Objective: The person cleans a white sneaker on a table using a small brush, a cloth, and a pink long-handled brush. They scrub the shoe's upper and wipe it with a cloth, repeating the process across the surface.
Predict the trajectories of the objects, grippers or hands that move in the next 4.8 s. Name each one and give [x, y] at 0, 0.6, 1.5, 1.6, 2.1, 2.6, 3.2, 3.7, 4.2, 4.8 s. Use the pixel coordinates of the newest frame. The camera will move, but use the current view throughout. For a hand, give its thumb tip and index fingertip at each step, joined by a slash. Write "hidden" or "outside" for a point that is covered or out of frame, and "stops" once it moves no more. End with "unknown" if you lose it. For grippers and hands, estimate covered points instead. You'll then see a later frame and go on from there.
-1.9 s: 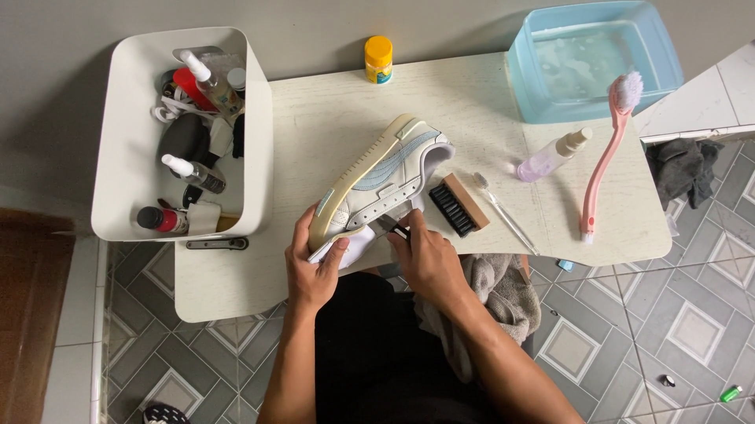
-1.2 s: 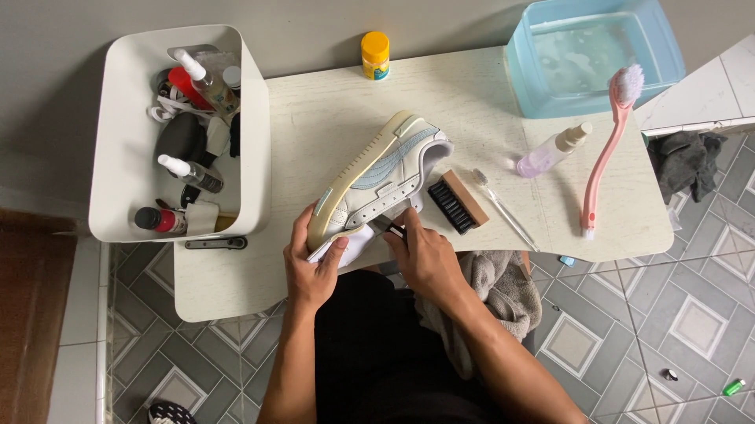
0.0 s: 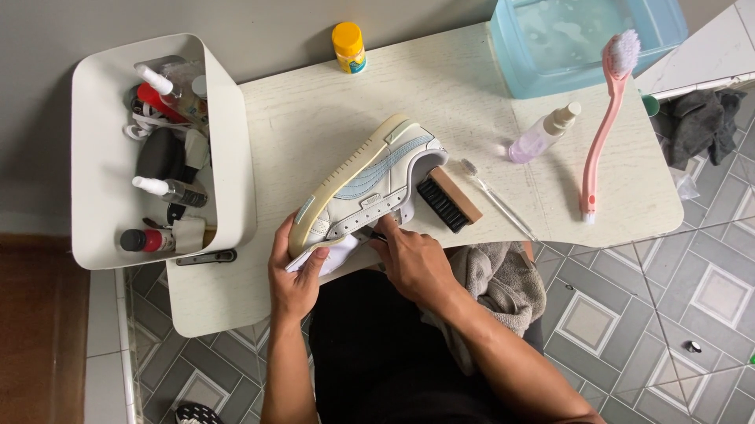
white sneaker with blue stripe: [368, 192] [369, 194] [353, 189] [353, 189] [352, 190] [352, 192] [353, 191] [350, 192] stops
black thread snips: [374, 234] [373, 238] [376, 221] [378, 221] [380, 221] [376, 224] [372, 224] [380, 221] [373, 223] [503, 165]
left hand: [330, 244]/[304, 212] [331, 246]/[305, 213] [301, 239]/[284, 209] stops
right hand: [376, 245]/[381, 233] [376, 249]/[381, 239] [373, 236]/[383, 215] [373, 231]/[380, 212] [371, 228]/[379, 210] [366, 228]/[371, 212] [366, 228]/[367, 216] [372, 223]/[373, 210] [367, 227]/[365, 216] [504, 172]/[512, 153]

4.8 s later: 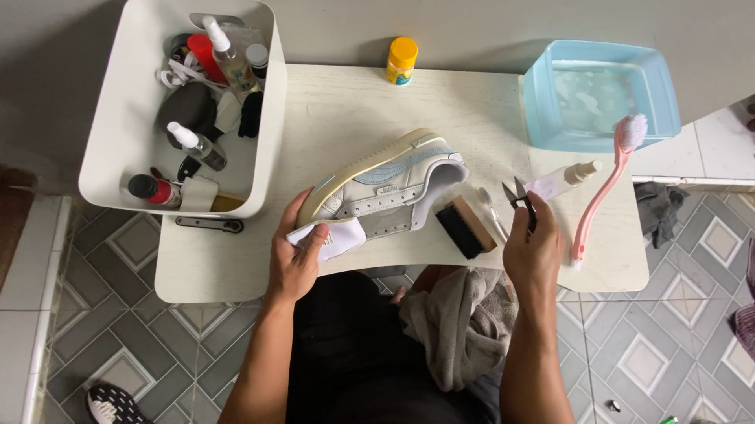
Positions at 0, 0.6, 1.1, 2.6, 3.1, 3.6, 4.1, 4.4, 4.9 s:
black thread snips: [521, 201] [501, 201] stops
wooden brush with black bristles: [466, 227] [466, 227] [466, 227] [396, 229] [424, 213] [389, 236] [421, 215] [428, 214] [390, 236]
spray bottle with lilac liquid: [563, 180] [563, 180] [536, 151] [518, 135] stops
right hand: [524, 207]/[531, 192] [521, 225]/[549, 220] [517, 158]/[548, 147] [389, 234]/[391, 235] [407, 206]/[415, 219] [385, 240]/[377, 224] [407, 220]/[403, 204] [420, 212]/[420, 216] [380, 241]/[373, 232]

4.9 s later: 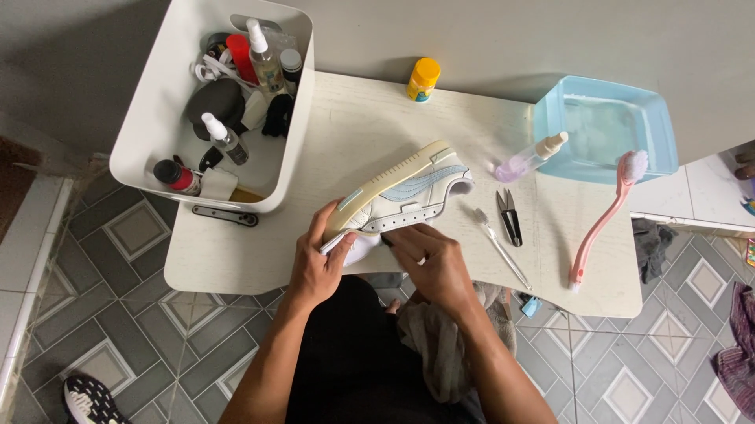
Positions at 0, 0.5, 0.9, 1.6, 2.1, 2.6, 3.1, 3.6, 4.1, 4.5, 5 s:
wooden brush with black bristles: [401, 241] [412, 234] [403, 241] [422, 231] [406, 238] [402, 243] [403, 243] [424, 234] stops
right hand: [391, 245]/[385, 236] [403, 238]/[400, 233] [396, 248]/[385, 229] [415, 234]/[408, 219] [396, 245]/[390, 223] [403, 254]/[392, 227] [397, 254]/[397, 230] [417, 238]/[421, 220] [417, 227]/[419, 220] [413, 235]/[416, 217] [418, 232]/[422, 223]

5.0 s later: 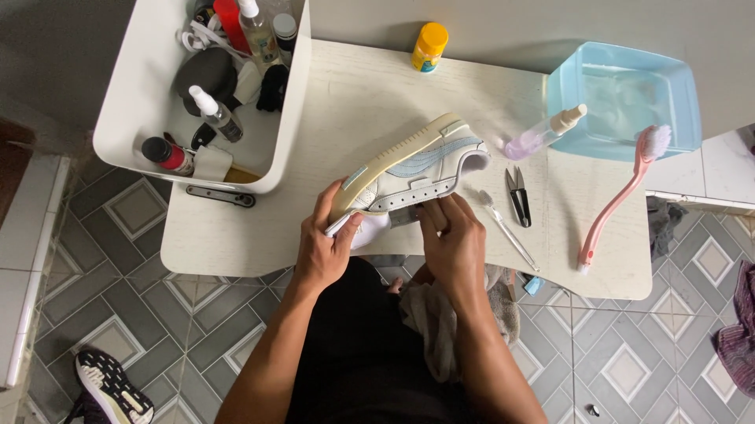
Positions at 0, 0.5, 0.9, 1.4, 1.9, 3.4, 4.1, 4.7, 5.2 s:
white sneaker with blue stripe: [408, 174] [406, 172] [402, 181] [388, 168] [389, 167] [392, 170] [391, 173] [390, 170] [393, 160]
wooden brush with black bristles: [432, 216] [415, 217] [474, 217] [453, 219] [455, 223] [461, 228] [551, 220] stops
left hand: [360, 215]/[347, 184] [360, 214]/[347, 183] [348, 209]/[338, 180] [338, 204]/[323, 175] [338, 204]/[323, 175] [342, 211]/[326, 177] [344, 207]/[330, 180] [341, 204]/[328, 175] [345, 200]/[329, 172]
right hand: [423, 214]/[427, 204] [407, 218]/[408, 197] [475, 231]/[484, 200] [472, 228]/[476, 226] [500, 234]/[509, 219] [469, 248]/[482, 218] [534, 250]/[579, 229] [504, 240]/[522, 211] [470, 221]/[475, 199]

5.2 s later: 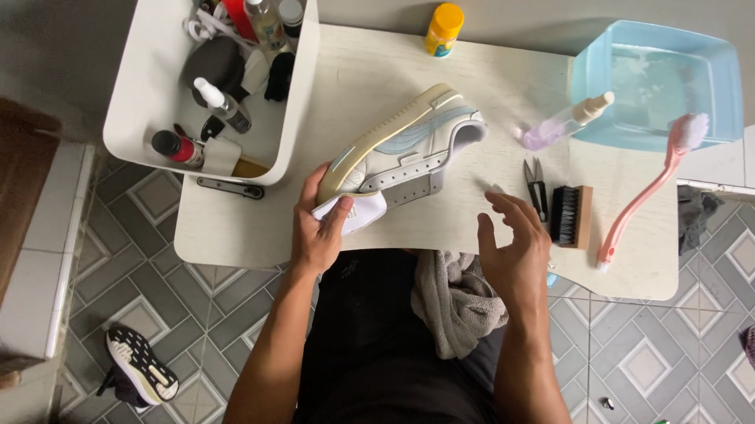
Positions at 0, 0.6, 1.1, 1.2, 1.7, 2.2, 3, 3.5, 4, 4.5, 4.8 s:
white sneaker with blue stripe: [401, 153] [389, 156] [379, 151] [378, 149] [385, 149] [398, 151] [403, 152] [395, 152] [397, 158] [406, 168] [409, 169]
grey towel: [458, 302] [458, 302] [458, 302] [458, 302] [458, 302] [550, 332] [452, 311] [446, 307] [445, 307] [437, 291] [431, 291]
left hand: [350, 195]/[335, 165] [352, 198]/[335, 163] [346, 195]/[331, 160] [346, 194]/[332, 159] [341, 198]/[333, 163] [344, 195]/[330, 162] [345, 197]/[334, 162] [332, 192]/[326, 164] [332, 189]/[328, 160] [348, 205]/[335, 165] [354, 210]/[339, 168]
right hand: [481, 217]/[486, 195] [439, 234]/[431, 226] [407, 233]/[393, 229] [401, 229]/[387, 227] [412, 281]/[412, 268] [639, 379]/[628, 350] [456, 333]/[446, 291] [455, 303]/[449, 277] [453, 300]/[444, 273] [440, 277]/[434, 267] [432, 286]/[425, 266]

